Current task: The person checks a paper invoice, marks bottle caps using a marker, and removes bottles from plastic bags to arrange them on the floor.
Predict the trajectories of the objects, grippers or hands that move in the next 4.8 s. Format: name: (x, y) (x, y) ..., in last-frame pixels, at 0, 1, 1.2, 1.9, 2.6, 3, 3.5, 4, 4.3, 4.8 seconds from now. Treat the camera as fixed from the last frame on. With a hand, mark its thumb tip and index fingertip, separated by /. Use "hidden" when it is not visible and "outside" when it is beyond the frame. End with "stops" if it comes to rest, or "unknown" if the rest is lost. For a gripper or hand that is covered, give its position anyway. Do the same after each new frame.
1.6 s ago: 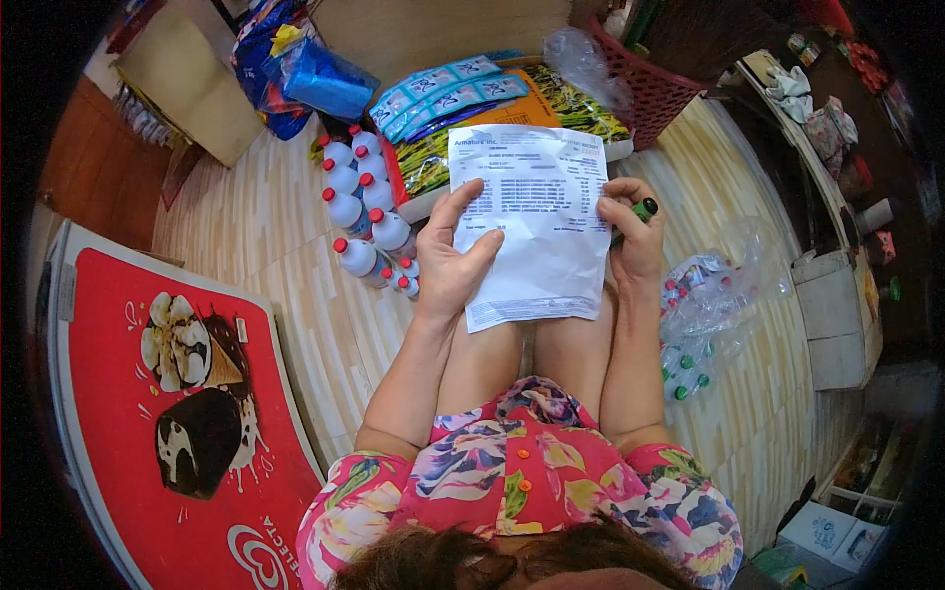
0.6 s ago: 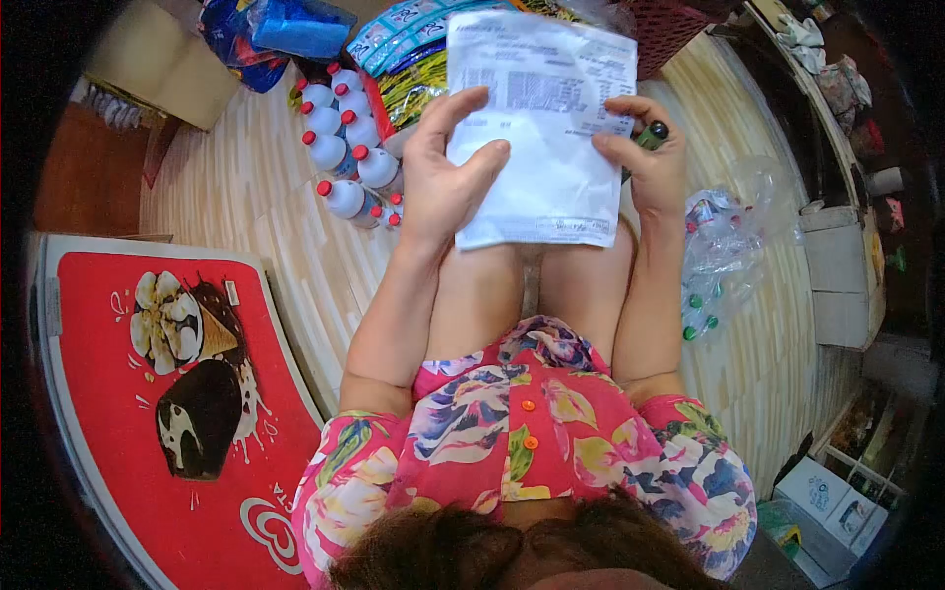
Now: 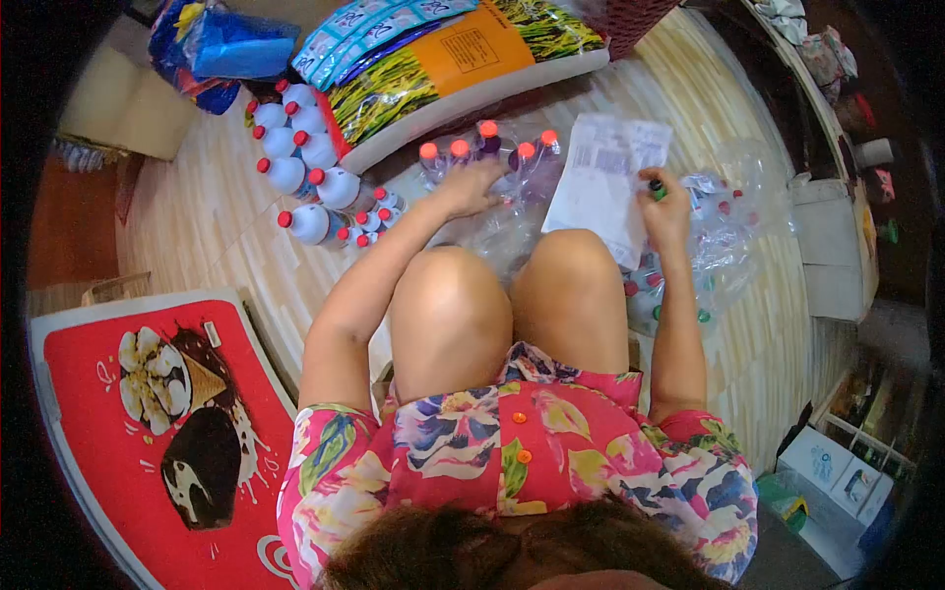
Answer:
paper invoice: (608, 184) (728, 217) (684, 178) (493, 185) (366, 165) (357, 160) (336, 150) (327, 166) (312, 169) (308, 172)
green and black marker: (657, 189) (767, 247) (741, 233) (601, 186) (369, 117) (354, 118) (307, 120) (294, 151) (300, 124) (491, 147)
large white bottle with red cap: (337, 187) (337, 187) (337, 187) (337, 187) (337, 187) (337, 187) (332, 207) (324, 202) (324, 198) hidden
clear plastic bag: (495, 199) (504, 198) (488, 198) (338, 238) (338, 238) (338, 238) (338, 238) (338, 238) (338, 238) (434, 227)
left hand: (503, 195)/(507, 168) (483, 193)/(495, 176) (513, 182)/(522, 148) (425, 258)/(422, 203) (306, 207)/(299, 206) (290, 199)/(270, 199) (327, 203)/(323, 194) (325, 190)/(319, 183) (310, 205)/(301, 186) (365, 209)/(365, 188)
right hand: (645, 191)/(643, 174) (756, 241)/(760, 221) (717, 214)/(726, 199) (545, 197)/(549, 160) (368, 144)/(354, 135) (353, 136)/(340, 130) (315, 126)/(311, 117) (301, 158)/(298, 146) (279, 143)/(280, 112) (490, 162)/(491, 154)

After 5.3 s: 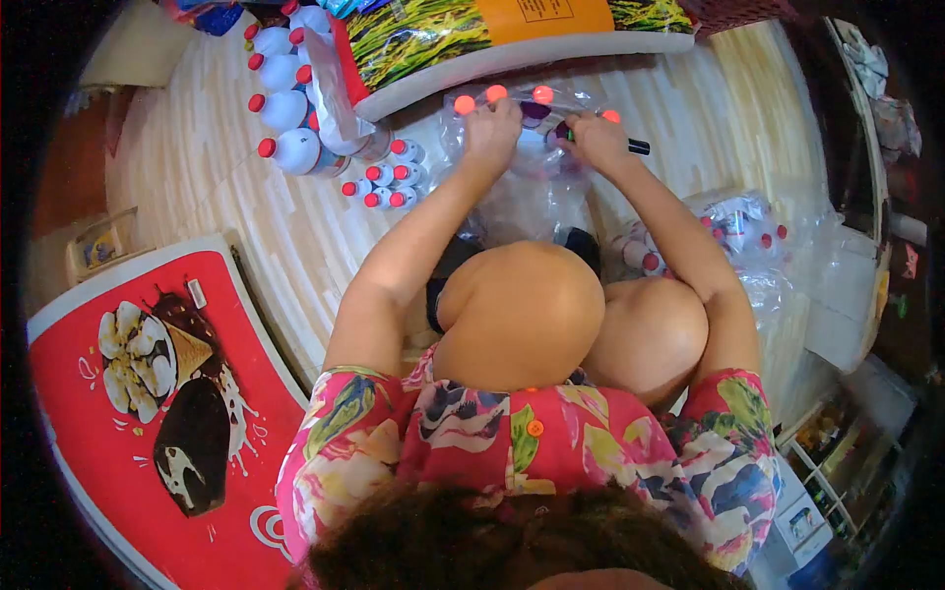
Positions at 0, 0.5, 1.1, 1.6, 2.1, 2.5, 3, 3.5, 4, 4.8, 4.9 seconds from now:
green and black marker: (608, 142) (612, 129) (597, 121) (626, 117) (528, 146) (439, 179) (425, 180) (627, 124) (661, 166) (639, 140) (639, 161)
bunch of small white bottles with red caps: (385, 178) (385, 178) (385, 178) (385, 178) (385, 178) (382, 183) (365, 178) (362, 171) stops
purple bottle with orange cap: (465, 112) (465, 112) (465, 112) (471, 115) (470, 119) (470, 119) (470, 119) (474, 120) (497, 124) (552, 136) (546, 133)
purple bottle with orange cap: (537, 103) (537, 103) (547, 115) (565, 124) stops
clear plastic bag: (532, 165) (528, 161) (529, 171) (539, 168) (511, 183) (526, 165) (526, 165) (529, 175) (551, 181) (582, 188) (572, 187)
left hand: (507, 125)/(508, 114) (507, 110)/(513, 77) (522, 137)/(523, 125) (495, 155)/(490, 128) (419, 233)/(364, 223) (412, 207)/(350, 194) (383, 216)/(347, 207) (484, 148)/(443, 105) (509, 150)/(490, 111) (540, 133)/(551, 116) (530, 126)/(538, 113)
right hand: (567, 141)/(574, 131) (584, 130)/(572, 108) (572, 121)/(556, 103) (600, 126)/(620, 102) (483, 136)/(473, 109) (414, 175)/(418, 135) (397, 173)/(400, 162) (584, 137)/(579, 97) (644, 148)/(645, 148) (623, 140)/(621, 126) (613, 158)/(607, 146)

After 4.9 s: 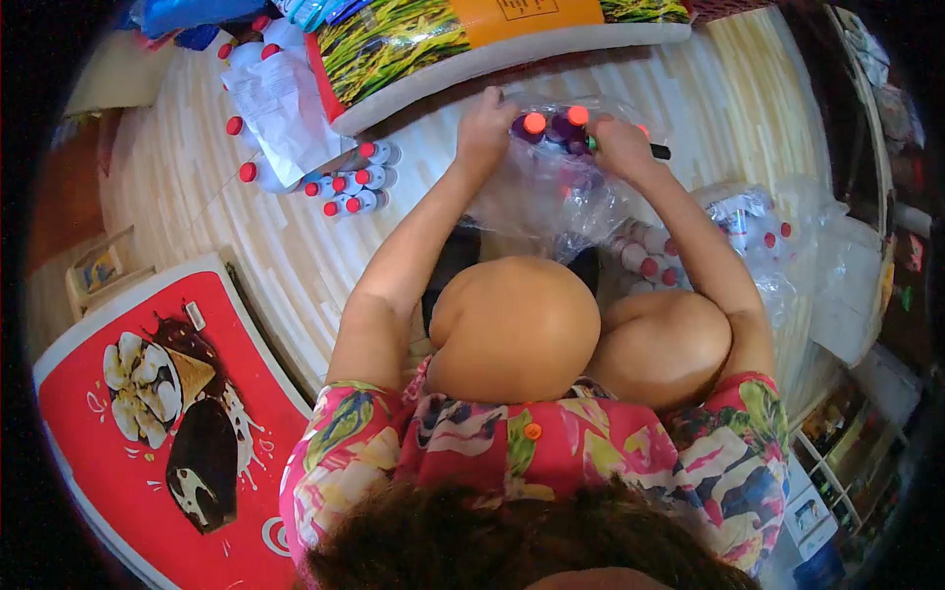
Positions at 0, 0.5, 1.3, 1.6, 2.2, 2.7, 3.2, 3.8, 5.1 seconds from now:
green and black marker: (629, 147) (635, 133) (493, 104) (509, 79) (604, 136) (598, 108) (450, 143) (540, 78) (646, 153)
purple bottle with orange cap: (530, 127) (549, 150) (425, 135) (420, 128) stops
purple bottle with orange cap: (571, 122) (574, 123) (455, 120) stops
purple bottle with orange cap: (525, 119) (525, 119) (525, 119) (545, 119) (563, 119) (531, 193) (391, 191) (396, 184) (396, 184)
purple bottle with orange cap: hidden hidden hidden hidden hidden (567, 138) (416, 161) stops
clear plastic bag: (561, 180) (558, 195) (510, 166) (510, 166) (541, 162) (546, 187) (546, 187) (546, 187) (554, 172)
left hand: (511, 121)/(518, 107) (538, 154)/(539, 132) (419, 140)/(410, 121) (445, 150)/(446, 130) (589, 167)/(591, 150) (555, 209)/(549, 185) (404, 192)/(390, 180) (451, 193)/(460, 178) (593, 171)/(596, 160)
right hand: (601, 146)/(594, 134) (598, 143)/(592, 123) (454, 119)/(456, 105) (500, 97)/(499, 80) (575, 141)/(562, 123) (582, 131)/(577, 109) (418, 171)/(410, 157) (526, 103)/(530, 88) (625, 150)/(619, 148)

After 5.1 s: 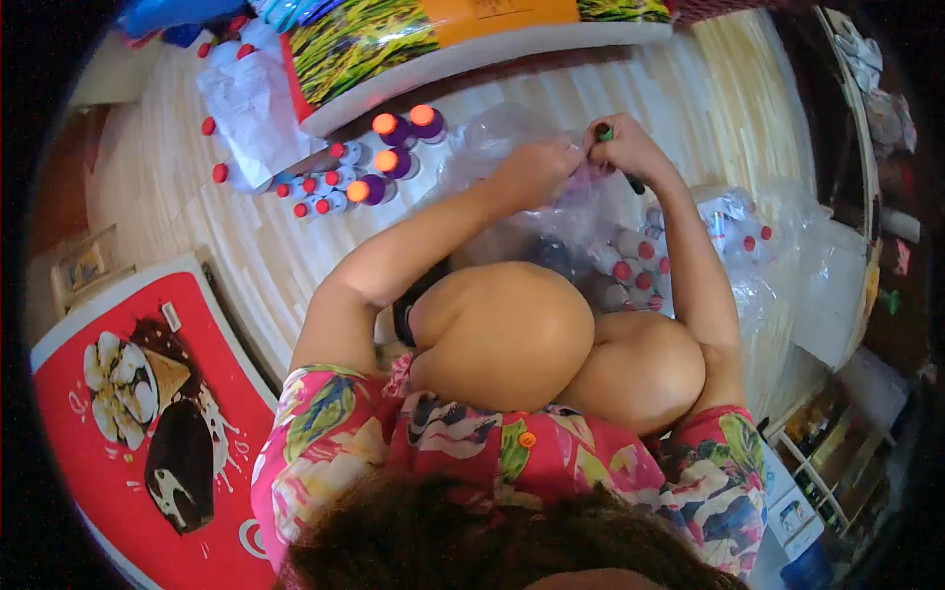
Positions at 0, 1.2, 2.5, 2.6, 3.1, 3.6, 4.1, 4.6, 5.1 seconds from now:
green and black marker: (620, 158) (583, 182) (448, 147) (410, 169) (334, 277) (351, 248) stops
purple bottle with orange cap: (576, 174) (358, 222) stops
purple bottle with orange cap: hidden (557, 189) (425, 160) stops
clear plastic bag: (524, 177) (507, 194) (480, 222) (434, 239) (434, 239) (497, 213) (514, 170) outside outside
left hand: (564, 176)/(567, 165) (347, 242)/(340, 224) (462, 258)/(458, 217) (439, 235)/(419, 189) (338, 308)/(331, 291) (318, 268)/(315, 262) (485, 97)/(497, 62) outside outside
right hand: (598, 155)/(592, 153) (545, 204)/(541, 187) (402, 144)/(403, 134) (370, 151)/(372, 146) (512, 142)/(519, 103) (562, 187)/(560, 180) (594, 15)/(579, 1) outside outside

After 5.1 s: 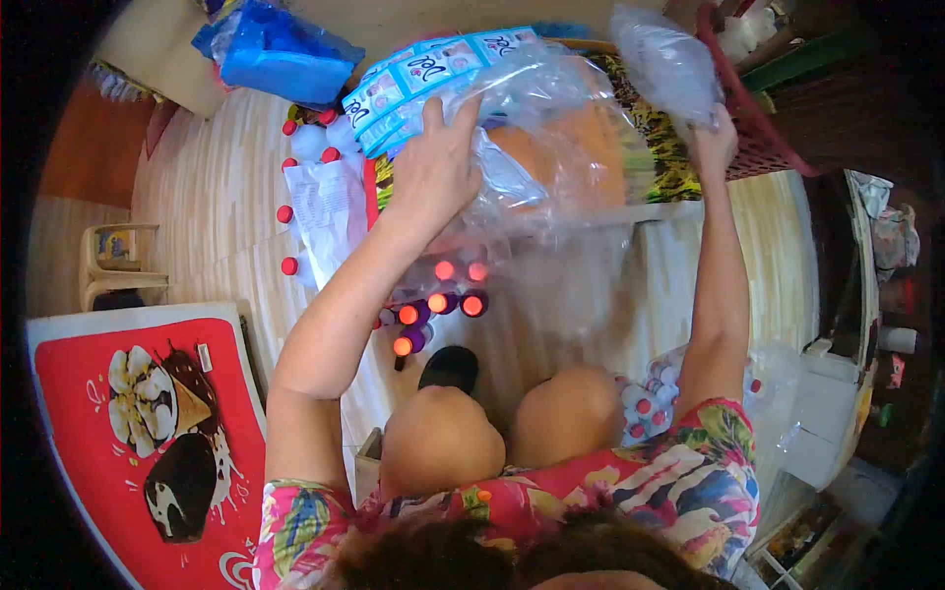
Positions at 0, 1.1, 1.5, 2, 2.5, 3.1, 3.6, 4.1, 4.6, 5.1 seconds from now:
clear plastic bag: (539, 170) outside outside (637, 469) (727, 389) (681, 353) (689, 235) stops
crumpled clear plastic bag: (667, 66) (689, 395) (587, 477) hidden hidden hidden hidden hidden hidden hidden
clear plastic bag of white bottles: (650, 401) (650, 401) (650, 401) (650, 401) (650, 401) (651, 415) (647, 409) (625, 357) (589, 289) (617, 286)
left hand: (463, 169)/(472, 96) outside outside (671, 469)/(692, 407) (833, 365)/(829, 329) (680, 304)/(705, 251) (677, 316)/(695, 255) (495, 292)/(519, 217) (571, 362)/(548, 255) (582, 300)/(559, 261)
right hand: (699, 115)/(708, 101) (624, 344)/(526, 296) (592, 511)/(586, 456) (724, 301)/(729, 237) (758, 279)/(762, 252) (686, 447)/(700, 429) (724, 413)/(723, 412) (664, 347)/(656, 346) (595, 210)/(593, 220) (593, 323)/(618, 311)

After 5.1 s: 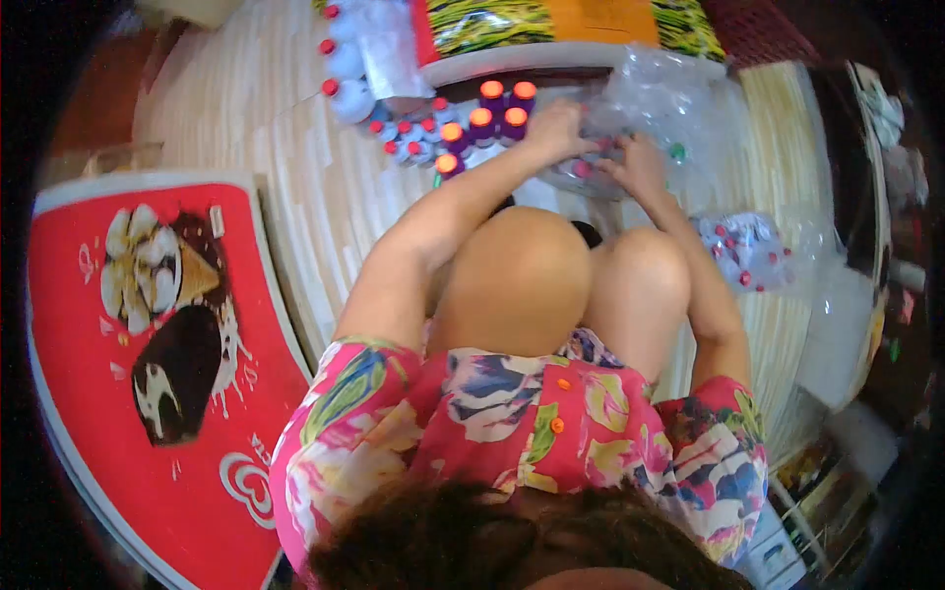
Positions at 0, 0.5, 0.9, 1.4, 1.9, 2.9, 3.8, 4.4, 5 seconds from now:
clear plastic bag of white bottles: (617, 150) (605, 153) (607, 155) (616, 153) (601, 157) (608, 149) (587, 167) stops
white bottle with red cap and label: hidden hidden hidden hidden (548, 169) hidden (509, 139) (367, 212) (374, 203)
white bottle with red cap and label: hidden hidden hidden hidden (580, 177) hidden (585, 168) (383, 232) (392, 232)
left hand: (595, 136)/(579, 115) (596, 171)/(587, 158) (583, 152)/(581, 157) (573, 160)/(565, 161) (508, 139)/(504, 143) (557, 167)/(570, 147) (505, 150)/(496, 112) (368, 218)/(356, 204) (382, 219)/(365, 197)
right hand: (604, 151)/(619, 147) (604, 141)/(607, 148) (585, 157)/(600, 156) (619, 148)/(621, 142) (669, 173)/(669, 170) (577, 188)/(583, 163) (617, 170)/(636, 150) (398, 230)/(404, 205) (398, 242)/(396, 215)

